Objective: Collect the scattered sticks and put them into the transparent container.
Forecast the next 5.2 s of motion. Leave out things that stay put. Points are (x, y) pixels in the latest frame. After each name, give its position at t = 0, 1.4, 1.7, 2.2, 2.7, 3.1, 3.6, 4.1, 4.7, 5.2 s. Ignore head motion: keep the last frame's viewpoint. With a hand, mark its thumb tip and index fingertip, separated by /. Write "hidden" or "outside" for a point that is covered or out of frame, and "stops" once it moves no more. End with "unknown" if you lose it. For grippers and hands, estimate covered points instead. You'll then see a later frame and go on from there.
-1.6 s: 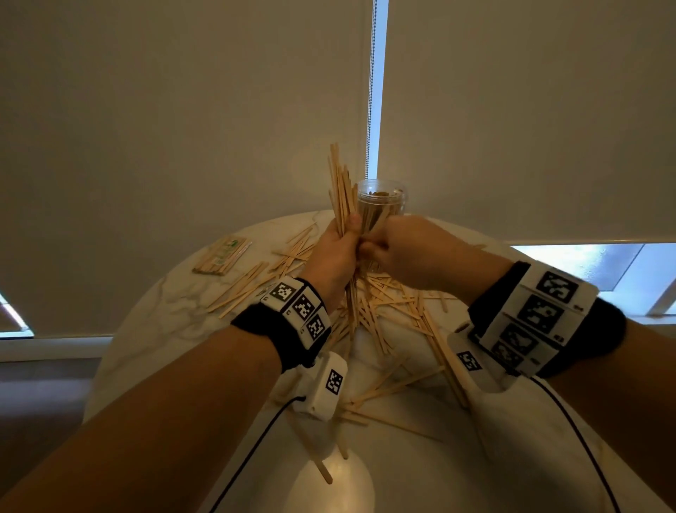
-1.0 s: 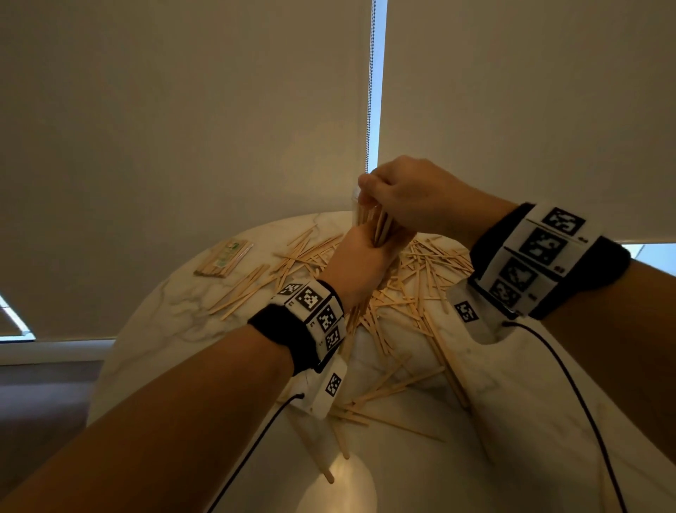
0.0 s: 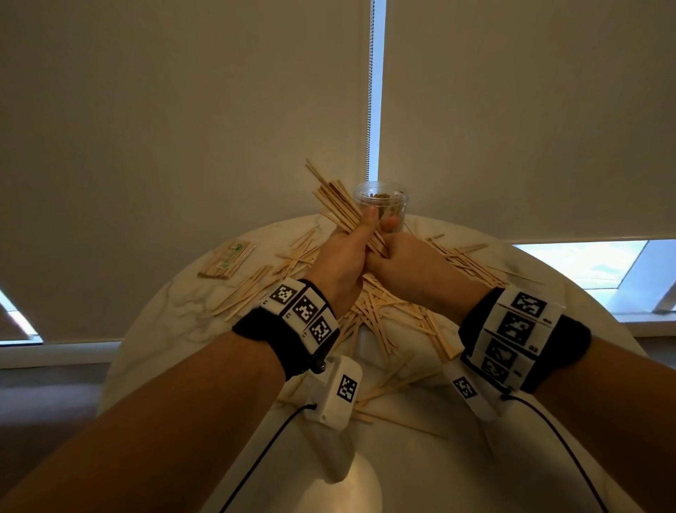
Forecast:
bundle of wooden sticks: (359, 224) (384, 252) (379, 243) (395, 170) (380, 207) hidden hidden hidden hidden hidden
left hand: (370, 209)/(384, 218) (378, 211)/(376, 243) (367, 221)/(359, 251) (388, 221)/(344, 190) (391, 223)/(380, 204) (397, 228)/(385, 214) (297, 338)/(284, 329) (256, 382)/(255, 377) (332, 332)/(297, 327) (366, 325)/(334, 329)
right hand: (359, 251)/(371, 273) (401, 247)/(417, 259) (367, 231)/(392, 247) (393, 147)/(424, 158) (380, 198)/(376, 203) (372, 175)/(375, 181) (413, 317)/(450, 332) (434, 361)/(449, 365) (443, 354)/(455, 361) (438, 359)/(450, 363)

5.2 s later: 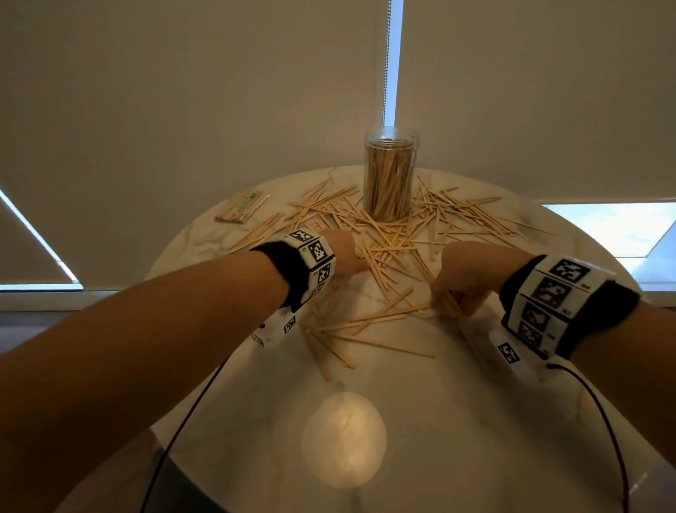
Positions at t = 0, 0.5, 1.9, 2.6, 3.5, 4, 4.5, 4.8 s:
bundle of wooden sticks: hidden hidden hidden (339, 220) (285, 240) (285, 288) (321, 290) (322, 295)
left hand: (370, 264)/(339, 266) (376, 259)/(348, 258) (364, 268)/(345, 269) (353, 209)/(352, 222) (310, 252)/(284, 265) (293, 330)/(294, 304) (318, 331)/(327, 307) (318, 330)/(319, 318)
right hand: (435, 293)/(447, 297) (440, 288)/(450, 294) (453, 271)/(463, 282) (394, 230)/(399, 239) (435, 325)/(450, 322) (391, 316)/(388, 310) (372, 328)/(349, 312) (390, 322)/(387, 313)

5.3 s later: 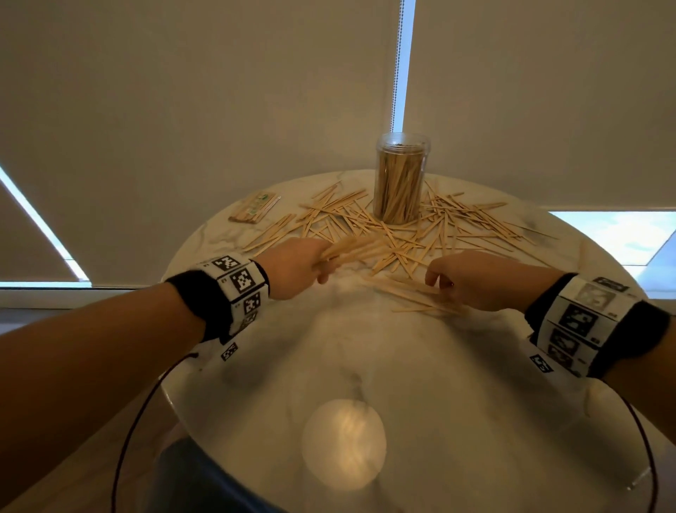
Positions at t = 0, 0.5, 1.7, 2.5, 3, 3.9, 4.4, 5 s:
bundle of wooden sticks: (338, 252) (356, 192) (347, 129) (409, 168) (403, 184) (398, 168) (440, 118) (401, 156)
left hand: (332, 263)/(330, 276) (371, 180)/(369, 192) (356, 115)/(366, 145) (425, 177)/(411, 191) (428, 201)/(420, 156) (393, 127)/(399, 159) (366, 148)/(367, 156) (401, 173)/(372, 154)
right hand: (439, 286)/(430, 286) (416, 195)/(420, 191) (369, 213)/(369, 215) (412, 122)/(400, 153) (400, 147)/(406, 180) (423, 129)/(420, 164) (469, 90)/(462, 125) (383, 140)/(405, 150)

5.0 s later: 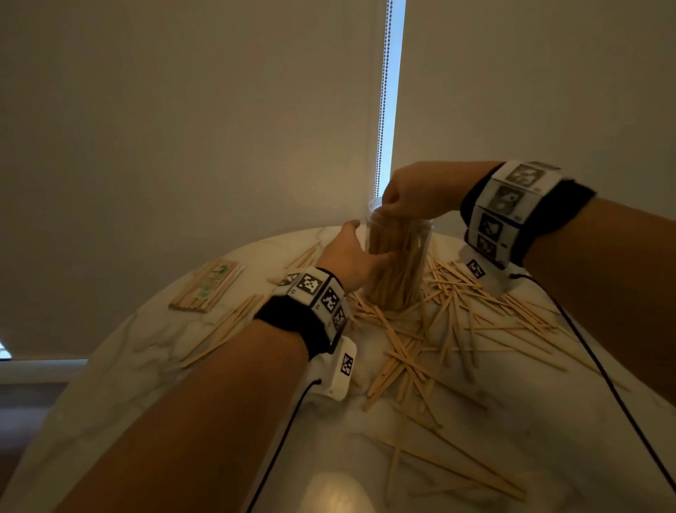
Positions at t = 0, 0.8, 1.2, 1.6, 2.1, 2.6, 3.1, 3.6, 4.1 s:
bundle of wooden sticks: hidden (287, 357) (295, 360) (296, 369) (288, 354) (301, 260) (352, 284) (280, 273) (382, 287)
small bunch of wooden sticks: hidden (502, 325) (499, 363) (510, 373) (529, 375) (474, 341) (397, 374) hidden hidden
left hand: (403, 252)/(360, 222) (314, 341)/(297, 322) (318, 357)/(287, 341) (307, 371)/(289, 376) (287, 372)/(277, 369) (327, 236)/(320, 278) (386, 267)/(383, 285) (284, 238)/(299, 254) (403, 268)/(407, 299)
right hand: (376, 207)/(403, 219) (484, 316)/(508, 321) (477, 354)/(498, 352) (505, 367)/(513, 372) (512, 363)/(517, 363) (455, 330)/(462, 327) (369, 324)/(364, 313) (380, 345)/(376, 328) (396, 243)/(395, 235)

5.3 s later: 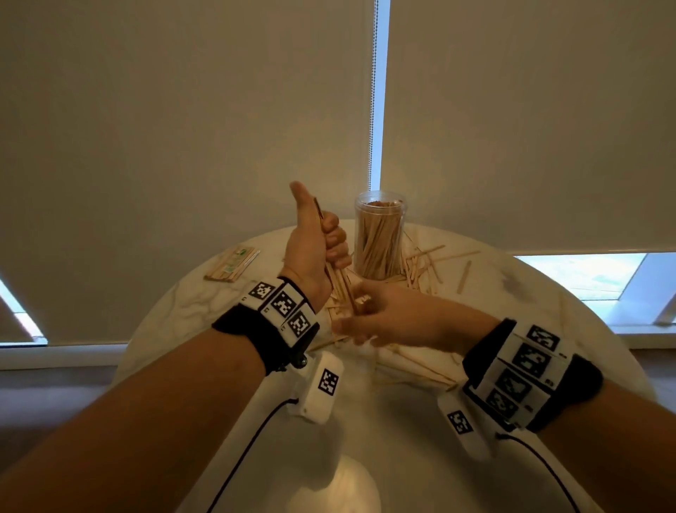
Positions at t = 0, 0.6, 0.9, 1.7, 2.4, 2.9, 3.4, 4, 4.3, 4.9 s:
bundle of wooden sticks: (336, 264) (353, 250) (362, 276) (389, 205) (379, 214) hidden hidden hidden hidden hidden
thin wooden stick: hidden hidden hidden hidden hidden hidden hidden (533, 319) (563, 344) (535, 382)
left hand: (300, 183)/(326, 229) (353, 211)/(363, 225) (356, 225)/(367, 244) (343, 207)/(359, 223) (390, 225)/(382, 216) (372, 271)/(354, 261) (301, 358)/(299, 342) (335, 332)/(324, 335) (444, 386)/(427, 358) (430, 375)/(420, 365)
right hand: (331, 325)/(340, 307) (370, 273)/(384, 300) (368, 294)/(379, 304) (400, 181)/(418, 210) (371, 203)/(366, 209) (407, 207)/(407, 211) (564, 337)/(577, 339) (547, 337)/(568, 344) (585, 373)/(610, 390) (584, 423)/(592, 426)

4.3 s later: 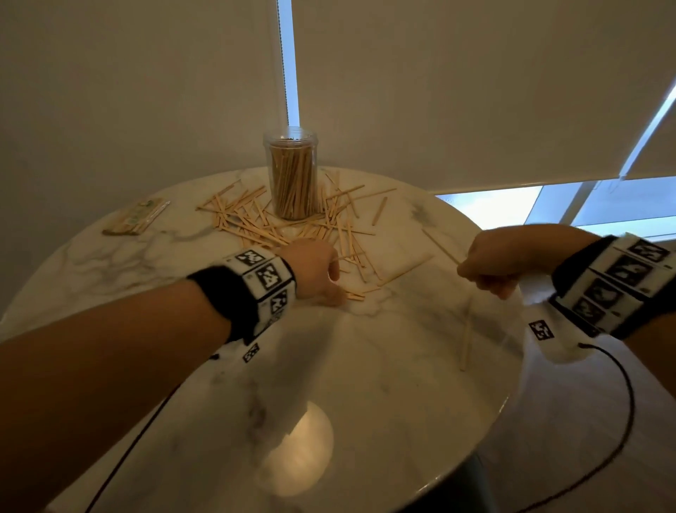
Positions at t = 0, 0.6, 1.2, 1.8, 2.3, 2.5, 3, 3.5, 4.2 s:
bundle of wooden sticks: hidden hidden (317, 235) (301, 219) (251, 229) (263, 238) (272, 247) (281, 256) (262, 241)
thin wooden stick: (448, 252) (425, 285) (407, 255) (333, 220) hidden hidden hidden hidden hidden
left hand: (350, 299)/(336, 280) (340, 293)/(332, 287) (349, 221)/(330, 245) (302, 192)/(324, 211) (244, 229)/(225, 247) (262, 225)/(233, 236) unknown
right hand: (464, 273)/(481, 283) (460, 311)/(463, 310) (422, 285)/(436, 294) (330, 212)/(332, 219) (398, 263)/(408, 266) (368, 243)/(372, 244) unknown

